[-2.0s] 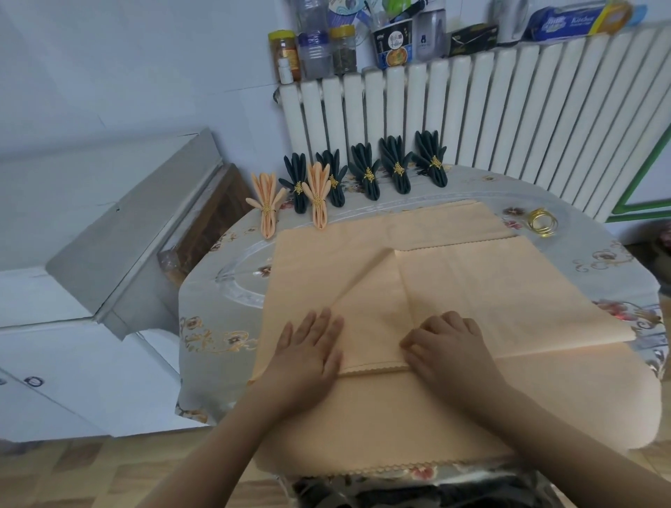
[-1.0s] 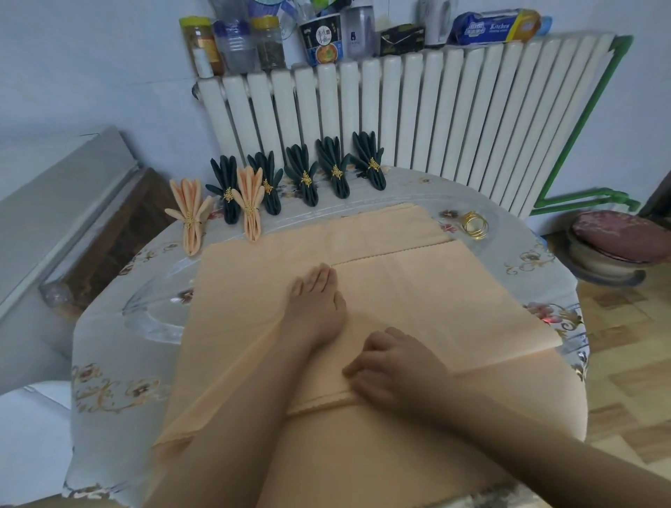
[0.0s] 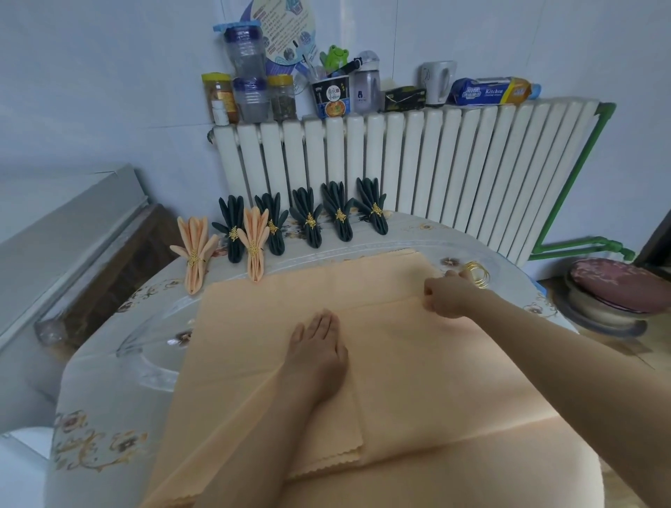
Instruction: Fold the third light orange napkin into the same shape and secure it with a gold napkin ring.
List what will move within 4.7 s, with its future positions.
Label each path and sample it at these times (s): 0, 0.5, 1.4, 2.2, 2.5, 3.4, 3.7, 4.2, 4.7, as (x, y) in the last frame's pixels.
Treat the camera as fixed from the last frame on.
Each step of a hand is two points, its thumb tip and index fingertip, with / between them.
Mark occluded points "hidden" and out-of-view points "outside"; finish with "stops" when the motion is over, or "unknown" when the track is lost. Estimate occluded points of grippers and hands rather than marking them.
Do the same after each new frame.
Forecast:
light orange cloth napkin: (367, 377) (372, 388) (377, 390) (372, 393) (370, 393) (353, 390) (376, 377) (371, 374) (371, 369)
left hand: (338, 335)/(334, 308) (341, 332)/(336, 306) (363, 350)/(354, 317) (361, 349)/(356, 318) (353, 339)/(349, 313) (300, 395)/(304, 396) (346, 367)/(349, 370) (318, 346)/(324, 326) (332, 333)/(330, 306)
right hand: (428, 297)/(428, 297) (422, 336)/(417, 337) (379, 451)/(379, 455) (370, 480)/(358, 444) (359, 482)/(355, 466) (343, 459)/(367, 460) (355, 437)/(375, 456) (350, 449)/(375, 450) (354, 427)/(360, 437)

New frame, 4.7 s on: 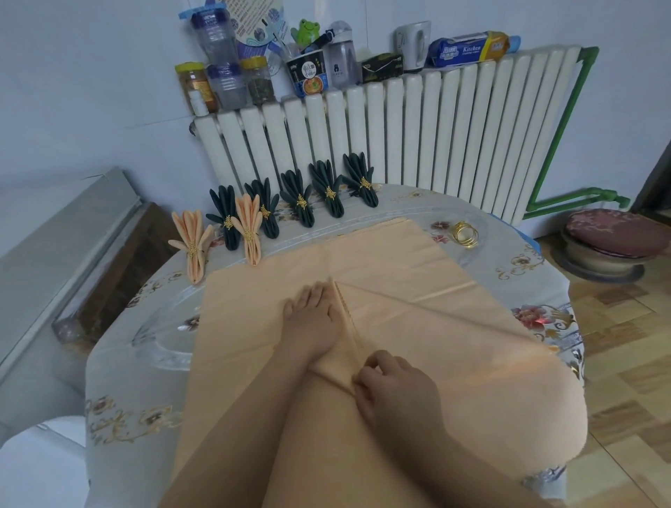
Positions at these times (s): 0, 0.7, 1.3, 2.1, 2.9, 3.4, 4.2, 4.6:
light orange cloth napkin: (369, 330) (367, 333) (374, 334) (354, 330) (343, 325) (347, 327) (353, 326) (345, 392)
left hand: (331, 303)/(327, 279) (376, 398)/(384, 379) (414, 397)/(394, 377) (386, 373)/(375, 372) (382, 365)/(380, 351) (369, 364)/(378, 355) (394, 374)/(395, 361) (407, 375)/(394, 348)
right hand: (356, 380)/(363, 389) (394, 393)/(389, 377) (427, 390)/(431, 397) (360, 291)/(355, 285) (354, 289)/(351, 283) (379, 341)/(379, 333) (418, 377)/(421, 380) (406, 365)/(397, 334)

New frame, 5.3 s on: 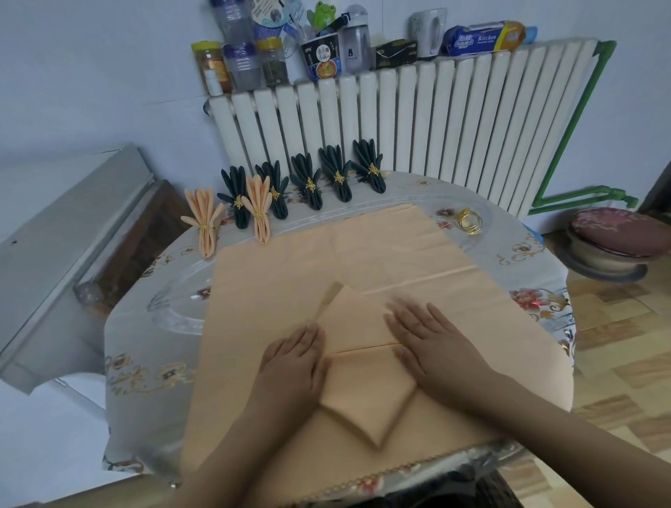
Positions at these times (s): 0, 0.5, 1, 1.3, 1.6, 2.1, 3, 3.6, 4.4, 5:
light orange cloth napkin: (359, 358) (363, 362) (364, 362) (367, 360) (364, 350) (360, 343) (366, 340) (355, 345) (353, 354) (365, 359)
left hand: (327, 360)/(322, 347) (337, 361)/(334, 354) (337, 388)/(339, 382) (357, 428)/(349, 396) (360, 444)/(350, 396) (343, 363)/(324, 391) (342, 367)/(357, 358) (334, 367)/(337, 362) (367, 310)/(371, 309) (353, 346)/(377, 318)
right hand: (396, 331)/(394, 321) (399, 352)/(381, 342) (416, 362)/(409, 362) (419, 392)/(413, 376) (403, 365)/(410, 366) (394, 348)/(395, 341) (433, 339)/(415, 340) (377, 346)/(376, 341) (378, 344)/(378, 339) (378, 347)/(382, 321)

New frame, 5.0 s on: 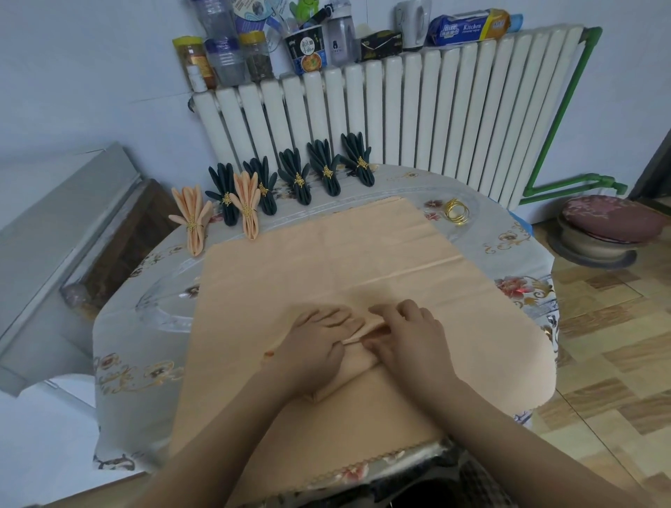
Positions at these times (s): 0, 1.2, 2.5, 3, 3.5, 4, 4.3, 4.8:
light orange cloth napkin: (352, 351) (340, 360) (350, 337) (324, 331) (319, 333) (333, 333) (341, 323) (347, 298)
left hand: (339, 339)/(364, 310) (353, 355)/(351, 344) (326, 385)/(329, 369) (305, 338)/(276, 335) (305, 340)/(287, 305) (325, 347)/(320, 325) (319, 329)/(319, 328) (340, 300)/(330, 297)
right hand: (364, 339)/(368, 313) (368, 338)/(364, 330) (366, 342)/(366, 337) (357, 320)/(348, 316) (356, 326)/(349, 319) (358, 346)/(352, 332) (357, 328)/(360, 329) (367, 300)/(365, 297)

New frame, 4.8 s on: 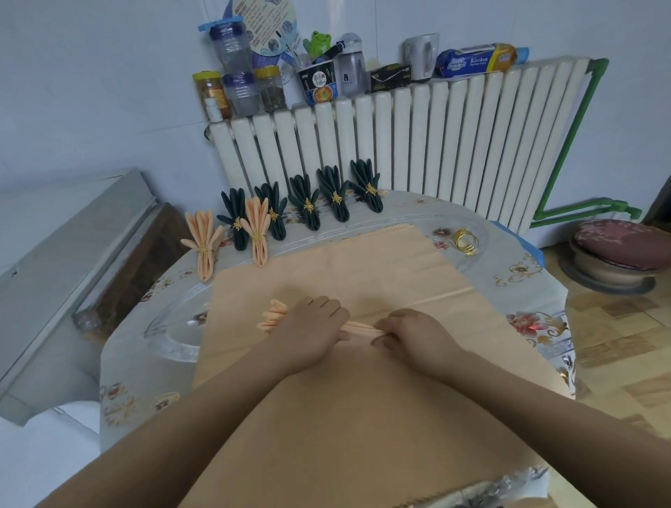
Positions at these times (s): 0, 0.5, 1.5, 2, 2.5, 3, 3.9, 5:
light orange cloth napkin: (354, 329) (370, 264) (365, 271) (352, 306) (341, 325) (337, 356) (310, 287) (295, 219)
gold leaf napkin ring: (464, 242) (465, 238) (461, 247) (390, 310) (361, 335) (343, 362) (311, 289) (297, 221)
left hand: (348, 331)/(337, 327) (375, 260)/(367, 255) (371, 267)/(362, 262) (352, 305)/(348, 300) (355, 333)/(359, 331) (304, 341)/(293, 314) (299, 271)/(303, 283) (283, 217)/(283, 218)
right hand: (375, 332)/(373, 328) (449, 250)/(472, 233) (446, 251)/(460, 242) (384, 324)/(386, 305) (351, 345)/(364, 332) (332, 339)/(343, 342) (316, 274)/(315, 280) (313, 218)/(307, 217)

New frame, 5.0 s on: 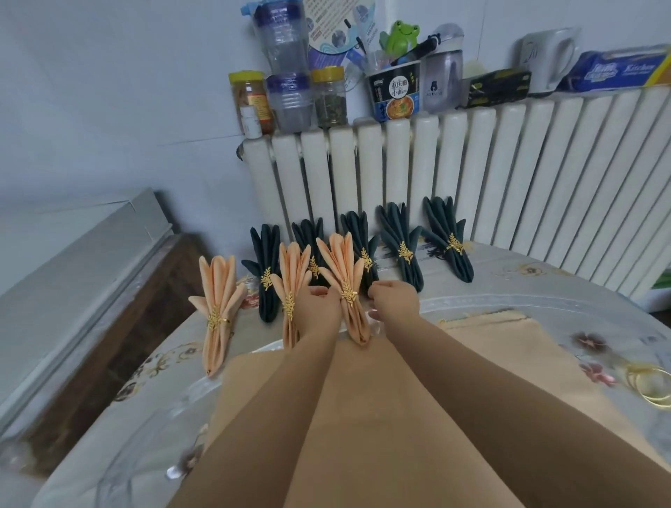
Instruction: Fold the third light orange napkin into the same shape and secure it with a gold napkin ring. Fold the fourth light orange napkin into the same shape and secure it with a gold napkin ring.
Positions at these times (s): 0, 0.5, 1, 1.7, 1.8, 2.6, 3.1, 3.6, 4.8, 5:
light orange cloth napkin: (367, 419) (367, 419) (408, 466) (416, 473) (415, 471) (410, 494) (409, 495) (406, 478) (425, 485) (442, 481)
left hand: (329, 286)/(329, 288) outside outside outside unknown
right hand: (373, 291)/(364, 290) (456, 506)/(434, 475) outside outside outside outside outside (490, 443)/(488, 438) (481, 414)/(479, 406) (516, 411)/(512, 393)

